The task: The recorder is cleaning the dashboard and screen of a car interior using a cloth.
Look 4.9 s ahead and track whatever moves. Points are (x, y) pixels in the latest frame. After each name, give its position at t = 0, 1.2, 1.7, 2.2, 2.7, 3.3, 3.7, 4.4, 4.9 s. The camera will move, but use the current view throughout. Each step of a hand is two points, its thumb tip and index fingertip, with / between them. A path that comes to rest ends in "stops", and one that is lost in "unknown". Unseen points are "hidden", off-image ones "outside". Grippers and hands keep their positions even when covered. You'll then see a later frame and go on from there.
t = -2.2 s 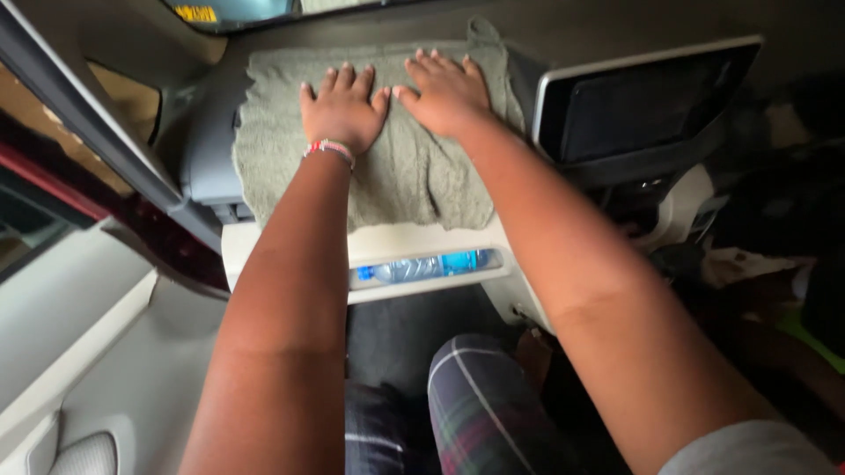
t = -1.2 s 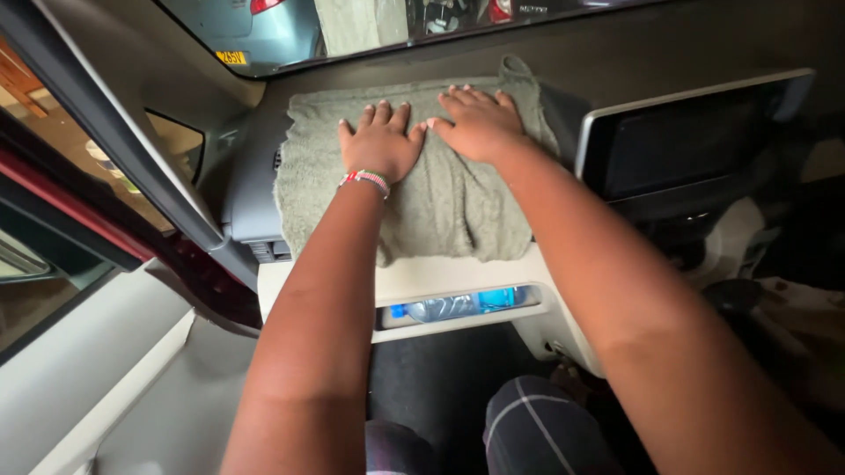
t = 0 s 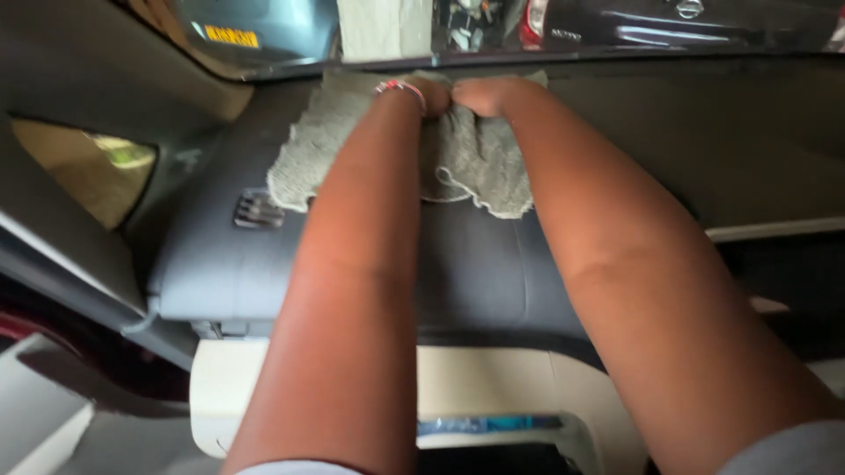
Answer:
grey-green cleaning cloth: (442, 142) (453, 128) (467, 142) (472, 161) (531, 165) (581, 135) (565, 121) (543, 143) (646, 139)
left hand: (443, 109)/(438, 109) (431, 103)/(423, 88) (449, 115)/(435, 95) (464, 139)/(464, 115) (540, 146)/(539, 139) (600, 113)/(586, 104) (587, 105)/(567, 101) (557, 143)/(528, 124) (652, 129)/(632, 115)
right hand: (454, 95)/(458, 90) (496, 93)/(514, 81) (517, 107)/(533, 93) (467, 126)/(479, 127) (541, 150)/(528, 128) (600, 117)/(591, 108) (588, 114)/(587, 111) (568, 146)/(555, 130) (666, 132)/(662, 119)

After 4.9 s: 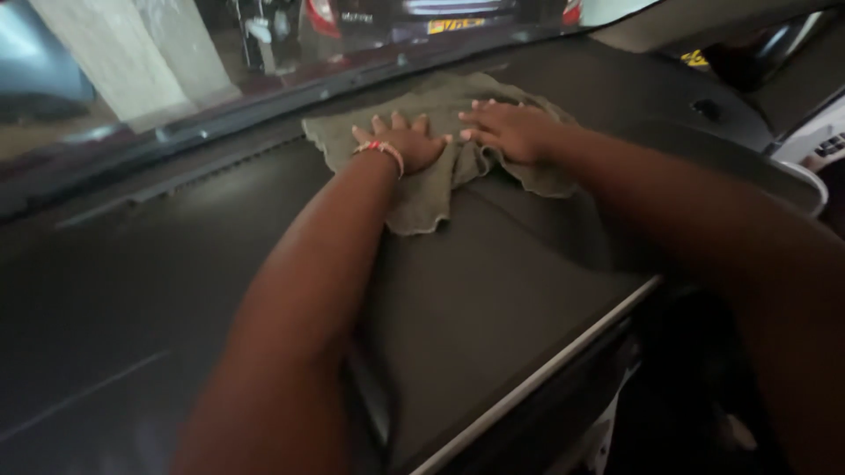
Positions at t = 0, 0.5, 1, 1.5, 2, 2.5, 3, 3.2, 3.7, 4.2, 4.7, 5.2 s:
grey-green cleaning cloth: (446, 148) (451, 193) (448, 378) (382, 282) (263, 184) (189, 160) outside outside outside (19, 227) (23, 232) (51, 226)
left hand: (447, 139)/(421, 116) (455, 214)/(439, 168) (468, 420)/(435, 309) (344, 258)/(340, 232) (201, 161)/(198, 146) (132, 162)/(142, 147) outside outside outside outside outside (22, 217)/(1, 194)
right hand: (465, 138)/(458, 112) (487, 212)/(473, 167) (526, 421)/(479, 303) (397, 264)/(379, 196) (319, 175)/(258, 164) (154, 161)/(191, 125) outside outside outside outside/(40, 177) (25, 208)/(50, 190) (46, 197)/(84, 179)

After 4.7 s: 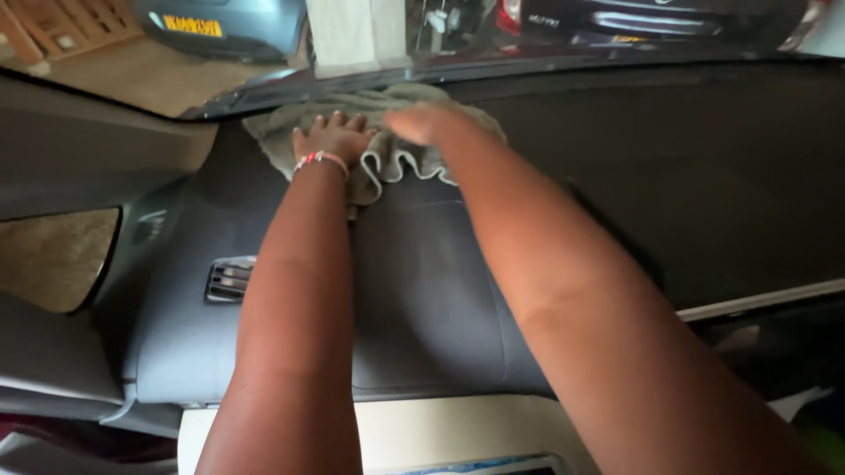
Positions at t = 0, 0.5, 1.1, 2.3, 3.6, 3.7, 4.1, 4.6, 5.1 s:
grey-green cleaning cloth: (378, 137) (383, 140) (369, 150) (338, 159) (319, 214) (319, 210) (316, 175) (313, 154) (283, 228)
left hand: (377, 132)/(363, 115) (384, 128)/(368, 113) (366, 144)/(345, 121) (306, 137)/(283, 111) (284, 188)/(256, 154) (281, 177)/(257, 146) (274, 140)/(265, 122) (274, 136)/(258, 114) (222, 205)/(205, 171)
right hand: (386, 123)/(389, 118) (393, 120)/(404, 116) (374, 143)/(387, 121) (331, 130)/(343, 101) (310, 183)/(331, 146) (308, 175)/(330, 140) (302, 144)/(324, 112) (299, 138)/(320, 111) (261, 209)/(289, 164)

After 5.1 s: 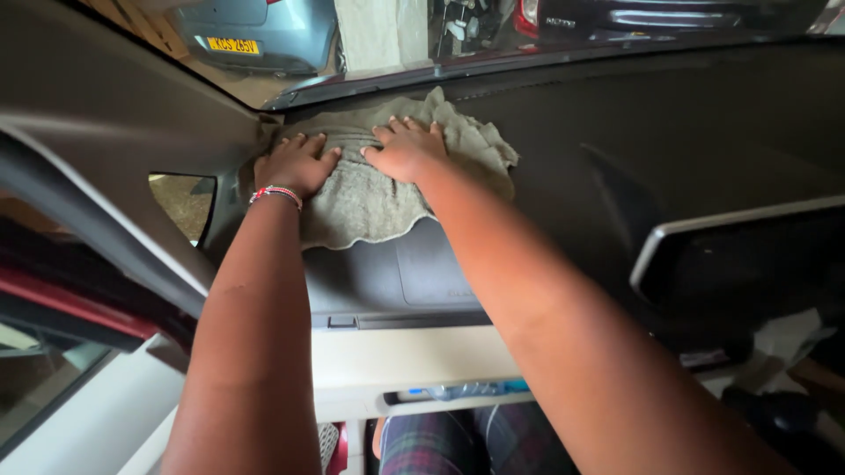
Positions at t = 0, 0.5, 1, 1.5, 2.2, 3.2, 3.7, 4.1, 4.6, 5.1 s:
grey-green cleaning cloth: (372, 169) (371, 182) (379, 163) (390, 124) (384, 164) (321, 257) (297, 233) (291, 208) (317, 244) (303, 229)
left hand: (337, 151)/(321, 132) (335, 160)/(320, 137) (353, 138)/(337, 119) (371, 101)/(353, 85) (358, 145)/(336, 124) (273, 228)/(253, 199) (235, 209)/(223, 207) (207, 193)/(200, 203) (244, 255)/(223, 259) (231, 213)/(208, 217)
right hand: (364, 151)/(377, 125) (356, 164)/(375, 133) (368, 138)/(383, 113) (379, 102)/(392, 85) (377, 143)/(390, 119) (296, 240)/(297, 198) (242, 216)/(220, 205) (236, 190)/(216, 180) (260, 232)/(231, 221) (232, 203)/(228, 206)

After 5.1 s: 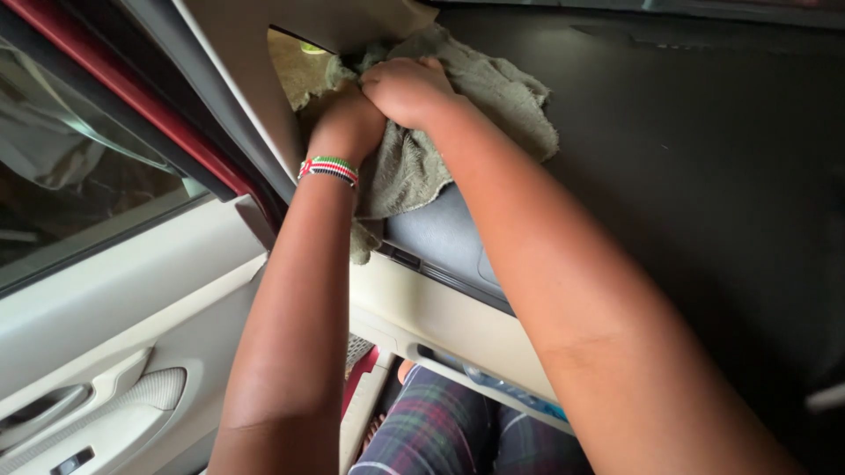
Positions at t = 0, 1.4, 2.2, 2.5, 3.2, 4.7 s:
grey-green cleaning cloth: (420, 135) (487, 192) (627, 262) (532, 220) (549, 176) (700, 280)
left hand: (369, 97)/(351, 95) (481, 163)/(452, 133) (627, 234)/(610, 191) (510, 180)/(499, 153) (573, 121)/(561, 98) outside
right hand: (374, 87)/(370, 90) (495, 149)/(488, 125) (631, 239)/(653, 205) (523, 191)/(539, 160) (589, 124)/(604, 102) (710, 322)/(796, 323)

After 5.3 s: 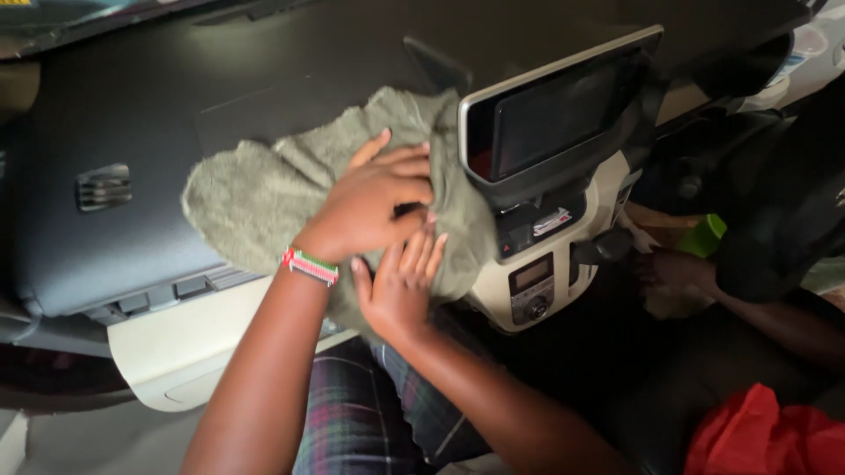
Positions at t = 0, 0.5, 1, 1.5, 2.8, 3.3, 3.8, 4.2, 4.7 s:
grey-green cleaning cloth: (350, 201) (351, 174) (330, 141) (313, 138) (189, 201) (320, 137) (405, 96) (477, 62) (459, 77)
left hand: (424, 215)/(425, 202) (429, 136)/(434, 106) (409, 62)/(399, 40) (291, 55)/(282, 66) (139, 163)/(103, 151) (306, 8)/(292, 3) unknown
right hand: (359, 258)/(405, 223) (372, 202)/(396, 149) (349, 141)/(382, 91) (312, 103)/(338, 59) (194, 199)/(177, 121) (378, 73)/(420, 24) outside (684, 4)/outside (617, 21)/outside

